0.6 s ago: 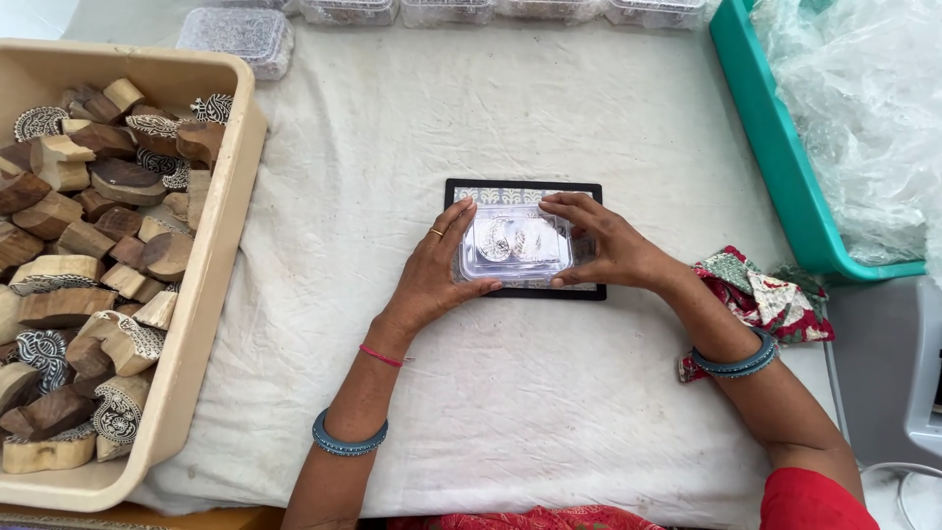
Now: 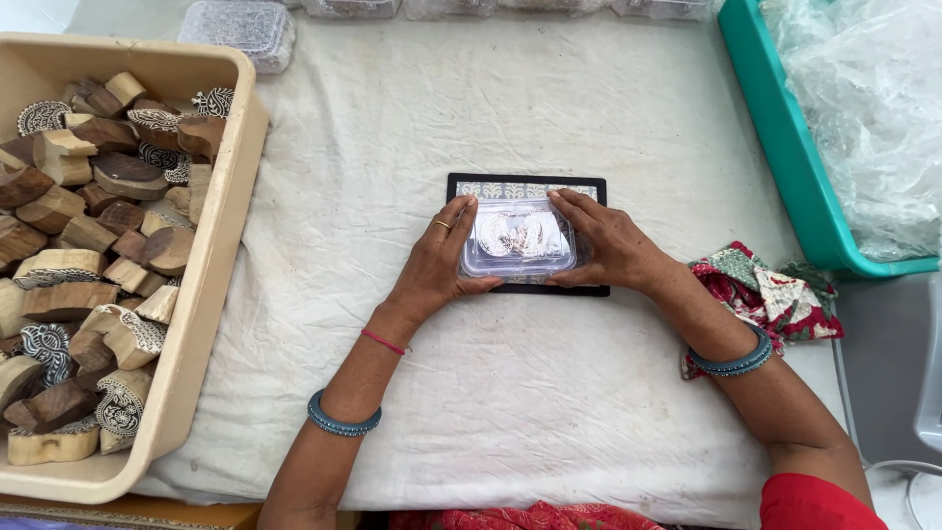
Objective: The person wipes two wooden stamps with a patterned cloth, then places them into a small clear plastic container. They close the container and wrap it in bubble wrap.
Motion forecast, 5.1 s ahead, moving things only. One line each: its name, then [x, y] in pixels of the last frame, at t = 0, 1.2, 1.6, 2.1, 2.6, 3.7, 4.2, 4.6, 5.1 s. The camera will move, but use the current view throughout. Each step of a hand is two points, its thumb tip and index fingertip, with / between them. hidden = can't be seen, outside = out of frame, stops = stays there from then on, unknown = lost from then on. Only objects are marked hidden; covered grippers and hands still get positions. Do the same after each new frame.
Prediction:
clear plastic container with wooden stamps: [518, 238] [521, 233] [521, 228] [522, 219] [516, 220] [524, 223] stops
red and green patterned cloth: [765, 299] [765, 299] [765, 299] [765, 299] [765, 299] [535, 234] [533, 220] [712, 298] [752, 319]
left hand: [503, 290]/[476, 200] [505, 286]/[472, 189] [500, 279]/[474, 192] [496, 269]/[474, 184] stops
right hand: [552, 288]/[550, 191] [554, 251]/[553, 182] [561, 240]/[558, 182] [562, 238]/[563, 178] [561, 234]/[567, 198] [532, 249]/[519, 229] [489, 239]/[477, 219] [684, 261]/[682, 243] [673, 299]/[677, 259]

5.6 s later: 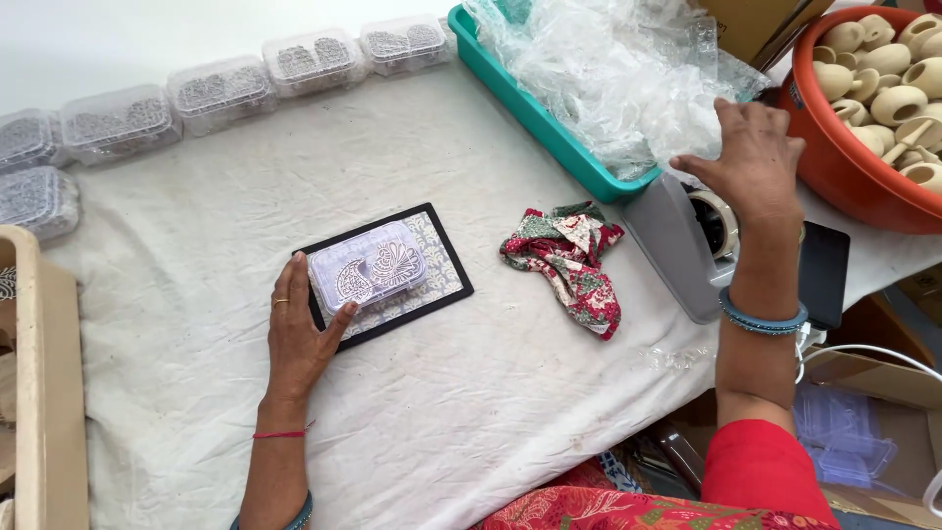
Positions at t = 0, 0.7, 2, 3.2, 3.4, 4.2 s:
clear plastic container with wooden stamps: [368, 269] [369, 273] [369, 273] [348, 279] [349, 277] [321, 292]
clear plastic wrap sheet: hidden [697, 86] [355, 237] [335, 256] [329, 253] [395, 217]
left hand: [359, 304]/[301, 255] [556, 275]/[522, 201] [290, 252]/[288, 226] [374, 303]/[374, 285] [369, 305]/[373, 288] [372, 332]/[259, 247]
right hand: [671, 162]/[712, 107] [711, 105]/[710, 105] [461, 153]/[444, 118] [430, 220]/[415, 205] [413, 294]/[369, 285] [456, 195]/[450, 210]

